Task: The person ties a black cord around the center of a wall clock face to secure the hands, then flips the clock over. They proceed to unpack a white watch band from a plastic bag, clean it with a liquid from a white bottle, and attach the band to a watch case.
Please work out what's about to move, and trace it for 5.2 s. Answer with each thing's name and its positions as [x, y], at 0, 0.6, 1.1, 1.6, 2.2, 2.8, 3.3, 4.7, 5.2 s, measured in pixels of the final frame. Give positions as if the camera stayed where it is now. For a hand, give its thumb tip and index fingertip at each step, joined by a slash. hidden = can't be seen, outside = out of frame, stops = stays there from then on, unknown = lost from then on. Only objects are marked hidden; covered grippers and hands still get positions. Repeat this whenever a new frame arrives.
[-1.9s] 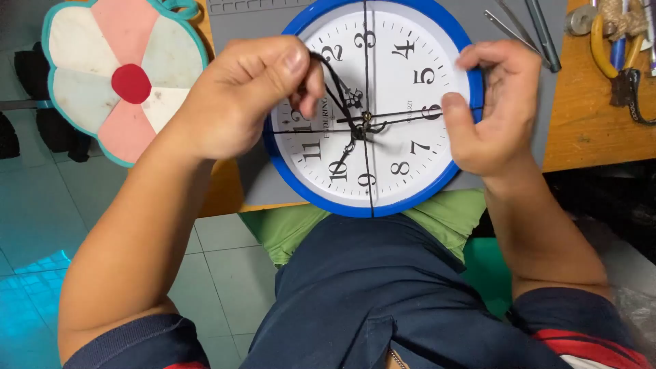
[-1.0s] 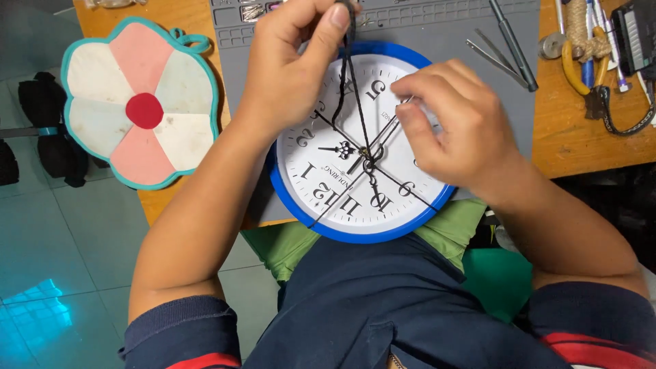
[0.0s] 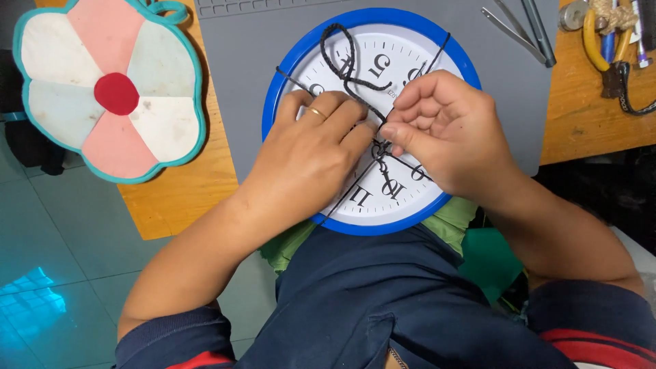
blue-rimmed wall clock: [371, 121] [370, 121] [371, 123] [374, 128] [377, 127] [376, 128] [377, 128] [384, 127] [384, 127]
black cord: [375, 121] [368, 123] [364, 132] [367, 135] [367, 135] [369, 145] [377, 154] [398, 158] [396, 157]
left hand: [353, 135]/[359, 132] [343, 116]/[346, 134] [370, 162]/[354, 138] [373, 160]/[362, 124] [374, 163]/[371, 111] [347, 181]/[346, 180] [407, 261]/[423, 247] [396, 171]/[389, 128] [399, 168]/[389, 125]
right hand: [385, 132]/[398, 108] [379, 134]/[383, 142] [381, 139]/[380, 145] [378, 139]/[383, 148] [379, 140]/[385, 145] [385, 142]/[373, 139] [401, 164]/[381, 159] [475, 248]/[457, 230] [458, 258]/[451, 241]

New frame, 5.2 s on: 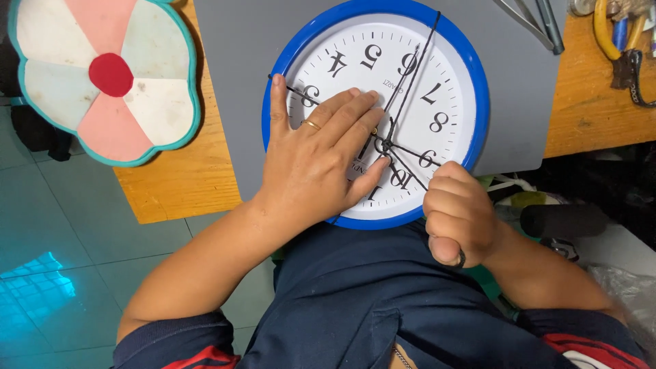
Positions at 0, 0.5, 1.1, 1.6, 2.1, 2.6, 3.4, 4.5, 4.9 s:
blue-rimmed wall clock: [375, 114] [367, 119] [359, 130] [370, 115] [363, 125] [362, 123] [354, 121] [359, 133] [359, 134]
black cord: [387, 146] [378, 152] [372, 161] [386, 157] [380, 163] [369, 144] [376, 137] stops
left hand: [389, 156]/[381, 112] [368, 192]/[347, 194] [373, 173]/[362, 191] [369, 226]/[383, 164] [363, 175]/[352, 174] [317, 2]/[304, 41] [354, 71]/[379, 56] [353, 97]/[354, 93] [352, 89]/[345, 96]
right hand: [445, 249]/[442, 232] [477, 252]/[451, 228] [476, 246]/[449, 220] [406, 271]/[409, 233] [500, 180]/[434, 174] [424, 113]/[415, 100] [394, 94]/[388, 90] [380, 101]/[373, 106] [368, 119]/[375, 134]

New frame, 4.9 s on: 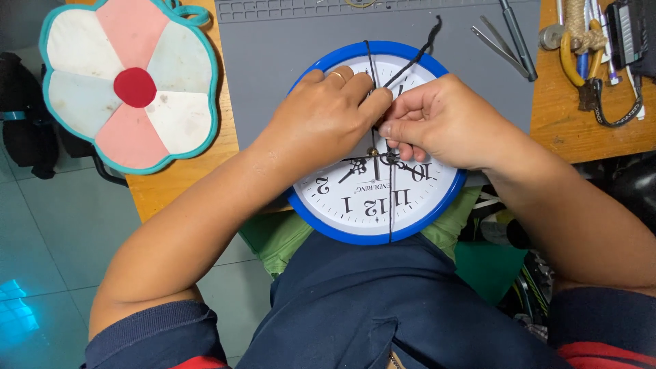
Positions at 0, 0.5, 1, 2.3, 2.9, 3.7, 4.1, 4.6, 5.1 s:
black cord: [390, 144] [388, 144] [383, 155] [386, 160] [391, 159] [396, 161] [398, 162] [409, 169] [410, 165]
left hand: [370, 102]/[364, 109] [372, 119]/[353, 130] [362, 197]/[363, 199] [379, 187]/[392, 149] [393, 158]/[388, 146] [394, 154]/[395, 146] [387, 152]/[393, 148] [395, 164]/[407, 154] [390, 163]/[406, 151]
right hand: [382, 130]/[389, 143] [382, 125]/[385, 133] [389, 147]/[382, 116] [402, 197]/[399, 195] [431, 187]/[432, 182] [452, 193]/[451, 192] [461, 208]/[469, 212] [469, 208]/[480, 200] [457, 181]/[472, 159]

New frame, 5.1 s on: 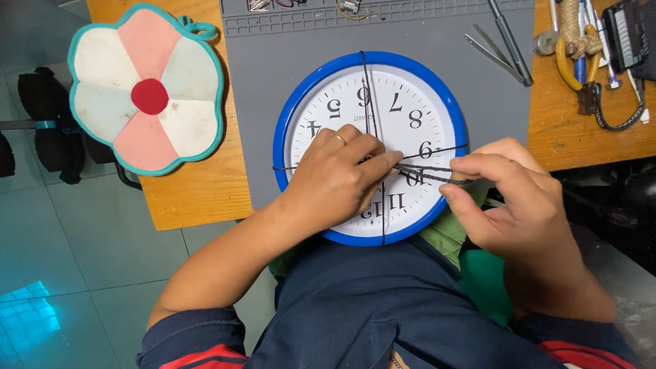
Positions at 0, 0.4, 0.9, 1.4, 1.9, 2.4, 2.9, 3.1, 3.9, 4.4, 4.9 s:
black cord: [400, 167] [417, 167] [405, 165] [401, 153] [391, 141] [385, 144] [376, 145] [372, 144] [373, 154] [374, 155] [383, 161]
left hand: [383, 166]/[398, 154] [409, 181]/[407, 181] [423, 188]/[436, 141] [404, 129]/[417, 140] [374, 107]/[383, 108] [353, 114]/[361, 108] [350, 110]/[357, 105] [358, 138]/[353, 114] [373, 164]/[358, 160] [374, 174]/[362, 142] [384, 176]/[374, 129]
right hand: [445, 181]/[458, 161] [450, 171]/[446, 166] [457, 171]/[457, 162] [436, 132]/[423, 118] [394, 140]/[382, 134] [394, 116]/[397, 111] [375, 130]/[376, 140] [374, 130]/[375, 138] [382, 148]/[354, 133] [394, 155]/[389, 150] [418, 192]/[421, 181]

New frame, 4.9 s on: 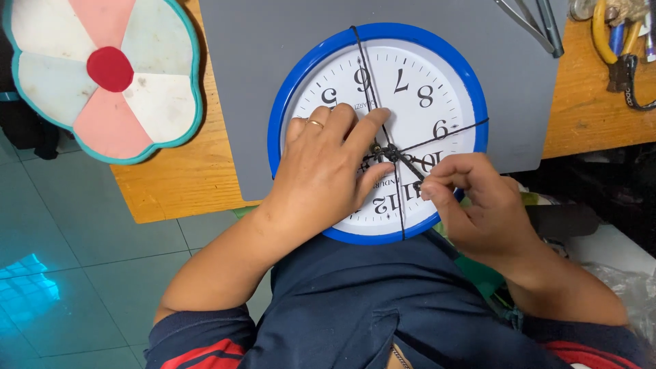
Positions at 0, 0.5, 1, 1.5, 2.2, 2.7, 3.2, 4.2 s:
blue-rimmed wall clock: [378, 133] [378, 129] [458, 96] [352, 59] [337, 54] [332, 55] [323, 38] [360, 47]
black cord: [394, 154] [393, 150] [393, 150] [372, 70] [350, 84] [344, 88] [329, 74] [370, 79]
left hand: [393, 167]/[383, 112] [289, 124]/[265, 90] [305, 186]/[279, 159] [269, 144]/[255, 93] [253, 142]/[241, 93] [252, 150]/[236, 97] [237, 146]/[232, 95] [291, 168]/[281, 118]
right hand: [431, 186]/[434, 174] [529, 143]/[534, 105] outside [322, 116]/[378, 45] [324, 90]/[347, 88] [325, 94]/[340, 86] [481, 87]/[506, 53] [510, 55]/outside

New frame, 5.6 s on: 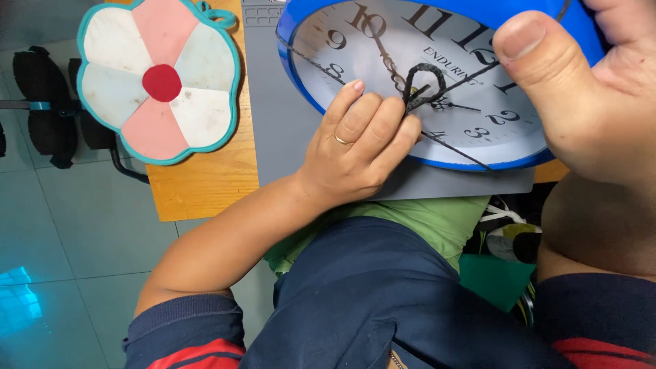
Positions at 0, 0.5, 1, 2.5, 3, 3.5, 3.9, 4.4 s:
blue-rimmed wall clock: [436, 74] [436, 71] [436, 69] [496, 147] [471, 79] [376, 20] [444, 50] [418, 69]
black cord: [412, 105] [409, 104] [405, 105] [502, 141] [420, 111] stops
left hand: [407, 120]/[408, 122] [415, 126]/[407, 120] [417, 129]/[404, 120] [614, 238]/[542, 79] outside [235, 11]/outside [291, 72]/[296, 21] [258, 21]/[305, 27]

